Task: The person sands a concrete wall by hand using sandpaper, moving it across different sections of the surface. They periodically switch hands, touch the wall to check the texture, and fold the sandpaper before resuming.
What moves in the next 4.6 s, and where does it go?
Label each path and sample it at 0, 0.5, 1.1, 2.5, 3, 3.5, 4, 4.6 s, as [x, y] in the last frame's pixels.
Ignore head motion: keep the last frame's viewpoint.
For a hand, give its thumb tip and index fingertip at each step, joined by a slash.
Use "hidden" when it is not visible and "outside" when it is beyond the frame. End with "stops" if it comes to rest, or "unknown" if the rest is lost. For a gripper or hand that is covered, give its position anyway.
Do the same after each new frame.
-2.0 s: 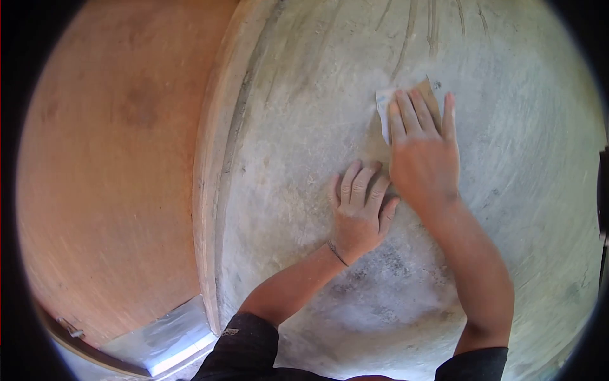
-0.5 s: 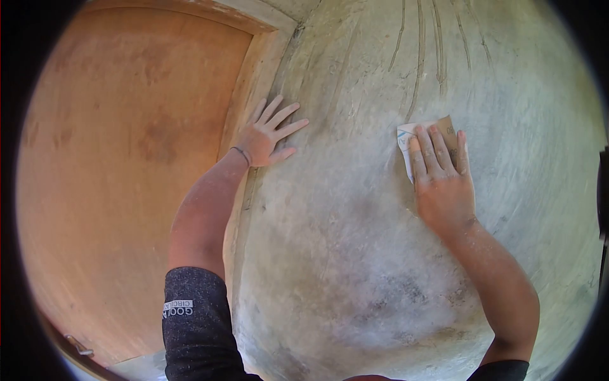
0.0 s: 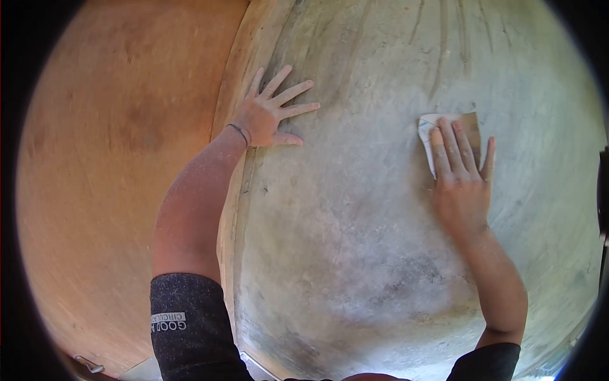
folded sandpaper sheet: [450, 143] [450, 126] [449, 140] [440, 139] [440, 134] [434, 118] [450, 89] [447, 87]
left hand: [297, 141]/[316, 107] [300, 156]/[317, 120] [299, 164]/[308, 135] [297, 155]/[304, 127] stops
right hand: [443, 161]/[440, 129] [441, 150]/[439, 118] [445, 165]/[436, 131] [431, 153]/[432, 129] [432, 148]/[431, 125] [428, 129]/[425, 108] [438, 98]/[429, 74] [439, 99]/[439, 73]

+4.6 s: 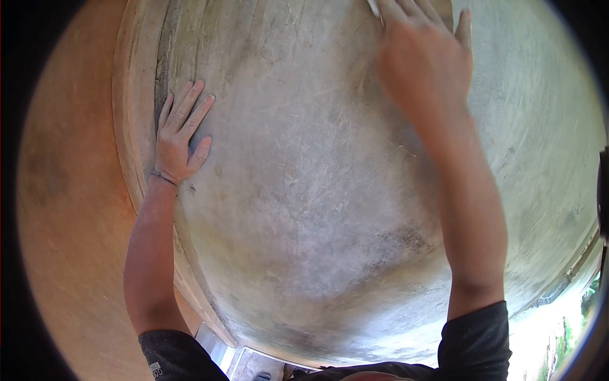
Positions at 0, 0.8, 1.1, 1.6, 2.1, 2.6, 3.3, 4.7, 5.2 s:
folded sandpaper sheet: [411, 8] outside [397, 64] [394, 49] [395, 54] [417, 208] [514, 225] [370, 126] [434, 40]
left hand: [209, 133]/[211, 94] [207, 133]/[211, 96] [203, 132]/[209, 95] [203, 129]/[208, 93] [203, 128]/[210, 92] [204, 130]/[207, 93] [381, 217]/[393, 180] [383, 157]/[387, 117] [457, 64]/[448, 25]
right hand: [401, 23]/outside outside [389, 71]/[379, 37] [390, 55]/[378, 26] [386, 51]/[373, 25] [412, 232]/[407, 199] [527, 223]/[509, 208] [554, 63]/[549, 60] [542, 35]/[540, 24]

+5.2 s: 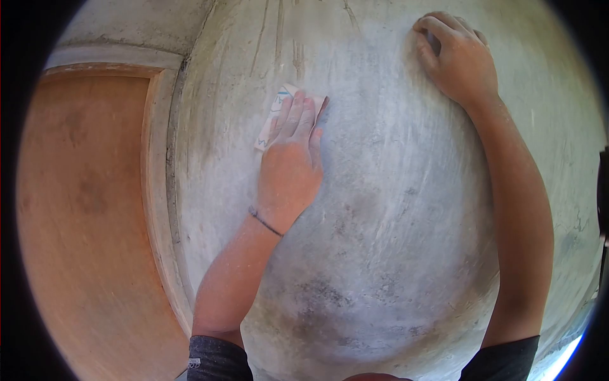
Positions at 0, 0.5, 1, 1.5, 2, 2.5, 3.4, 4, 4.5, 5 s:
folded sandpaper sheet: [291, 120] [339, 42] [375, 31] [388, 11] [385, 20] [378, 18] [360, 17] [325, 46] [331, 43] [331, 28]
left hand: [318, 130]/[310, 99] [364, 48]/[354, 31] [405, 42]/[394, 26] [408, 29]/[400, 32] [410, 28]/[399, 27] [399, 30]/[388, 28] [381, 27]/[368, 15] [348, 47]/[343, 35] [354, 42]/[353, 28] [353, 24]/[356, 11]
right hand: [425, 36]/[422, 23] [461, 50]/[458, 41] [494, 58]/[490, 50] [504, 60]/[499, 54] [509, 61]/[504, 56] [512, 62]/[508, 60] [511, 63]/[508, 61] [503, 63]/[503, 59] [497, 62]/[498, 60] [499, 67]/[499, 62]

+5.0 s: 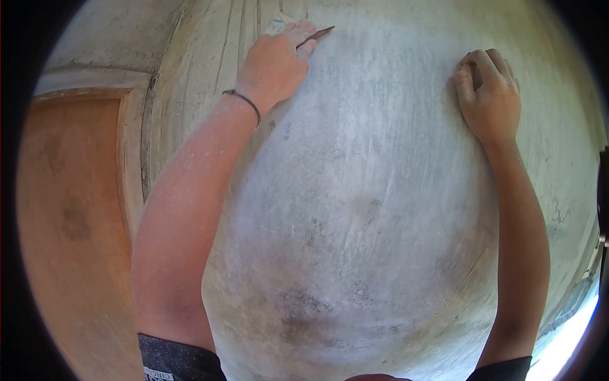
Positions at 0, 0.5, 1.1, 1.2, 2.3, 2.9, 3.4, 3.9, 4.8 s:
folded sandpaper sheet: [291, 40] [276, 43] [291, 4] [283, 31] [256, 52] [258, 42] [249, 46] [254, 60] [245, 119]
left hand: [312, 35]/[317, 20] [298, 37]/[299, 22] [303, 16]/[286, 22] [300, 35]/[294, 25] [275, 50]/[270, 37] [278, 39]/[275, 28] [265, 42]/[262, 29] [271, 62]/[269, 49] [264, 106]/[266, 88]
right hand: [467, 69]/[467, 64] [458, 68]/[458, 49] [465, 66]/[461, 49] [465, 65]/[460, 50] [466, 67]/[465, 57] [466, 68]/[465, 60] [465, 68]/[465, 61] [463, 68]/[464, 59] [466, 72]/[470, 66]

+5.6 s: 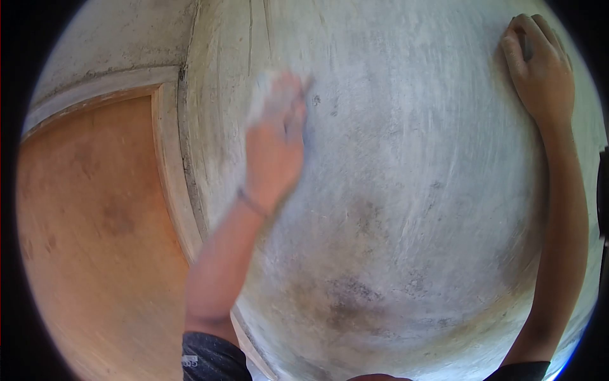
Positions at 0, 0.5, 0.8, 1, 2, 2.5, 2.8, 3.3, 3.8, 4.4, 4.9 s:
folded sandpaper sheet: [279, 97] [284, 73] outside [300, 62] [317, 51] [336, 35] outside [350, 11] [377, 20] [294, 173] [266, 295]
left hand: [301, 98]/[303, 76] [308, 74]/[310, 55] outside [320, 49]/[313, 33] [335, 45]/[335, 25] [361, 24]/[357, 6] [362, 0]/outside [375, 17]/[359, 2] [402, 22]/[386, 1] [315, 170]/[319, 138] [264, 371]/[262, 365]
right hand: [514, 33]/[517, 29] [511, 36]/[516, 30] [520, 36]/[520, 26] [516, 39]/[517, 31] [529, 53]/[531, 48] [535, 52]/[536, 46] [531, 51]/[531, 46] [538, 54]/[538, 50] [542, 56]/[539, 49] [535, 58]/[536, 57] [537, 59]/[537, 55]

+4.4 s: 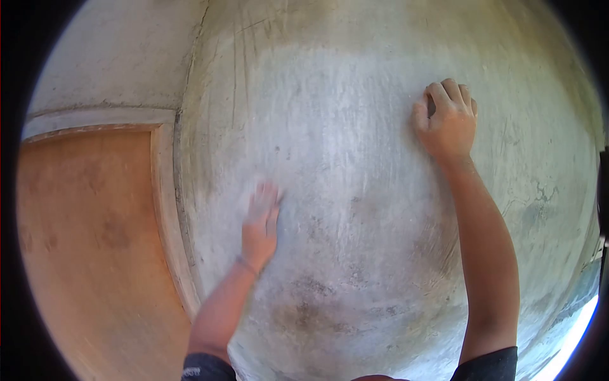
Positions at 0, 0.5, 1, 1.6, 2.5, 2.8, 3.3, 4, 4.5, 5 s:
folded sandpaper sheet: [263, 198] [243, 296] [237, 349] [246, 278] [253, 271] [232, 151] [232, 115] [237, 143] [236, 133] [237, 114]
left hand: [277, 196]/[279, 174] outside [240, 350]/[235, 339] [273, 297]/[252, 269] [269, 284]/[261, 263] [246, 160]/[244, 142] [244, 121]/[242, 120] [248, 148]/[249, 133] [247, 140]/[250, 125] [249, 121]/[246, 114]
right hand: [426, 98]/[428, 96] [429, 98]/[431, 94] [434, 94]/[435, 91] [447, 86]/[449, 77] [364, 113]/[364, 102] [332, 110]/[333, 99] [334, 104]/[335, 95] [334, 107]/[335, 101] [333, 104]/[334, 99] [329, 104]/[333, 97]

